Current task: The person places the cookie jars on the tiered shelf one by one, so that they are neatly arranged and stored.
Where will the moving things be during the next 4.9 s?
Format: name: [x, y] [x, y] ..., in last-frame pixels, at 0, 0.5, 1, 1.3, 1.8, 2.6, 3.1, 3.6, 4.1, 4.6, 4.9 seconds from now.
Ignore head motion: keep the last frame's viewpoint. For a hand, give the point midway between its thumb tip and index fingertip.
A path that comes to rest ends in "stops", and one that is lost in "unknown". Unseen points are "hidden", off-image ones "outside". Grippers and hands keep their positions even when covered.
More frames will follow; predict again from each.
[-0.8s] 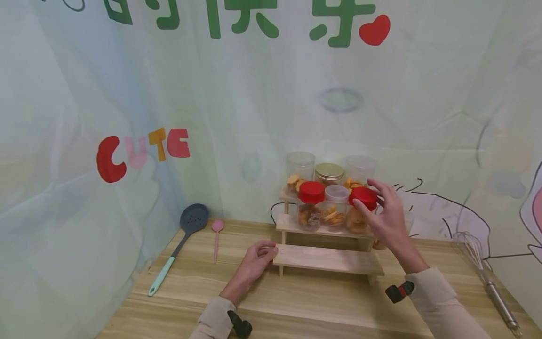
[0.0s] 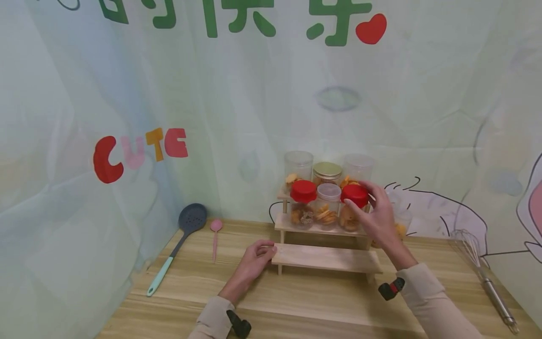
small clear jar of orange cookies: [401, 225] [401, 225] [401, 225] [401, 225] [399, 226] [406, 233] [412, 237] [391, 231] [352, 234] [326, 236] [319, 238]
right hand: [341, 191] [368, 197] [397, 204] [392, 207] [391, 209] [399, 212] [403, 217] [381, 214] [343, 220] [317, 223] [309, 223]

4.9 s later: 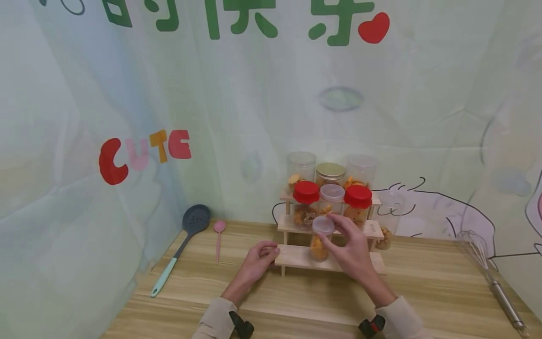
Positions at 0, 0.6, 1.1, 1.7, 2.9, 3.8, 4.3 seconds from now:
tall clear jar with star cookie: [388, 220] [388, 220] [388, 220] [388, 220] [388, 220] [404, 231] [377, 232]
right hand: [312, 224] [311, 225] [342, 220] [387, 209] [379, 205] [396, 212] [370, 217]

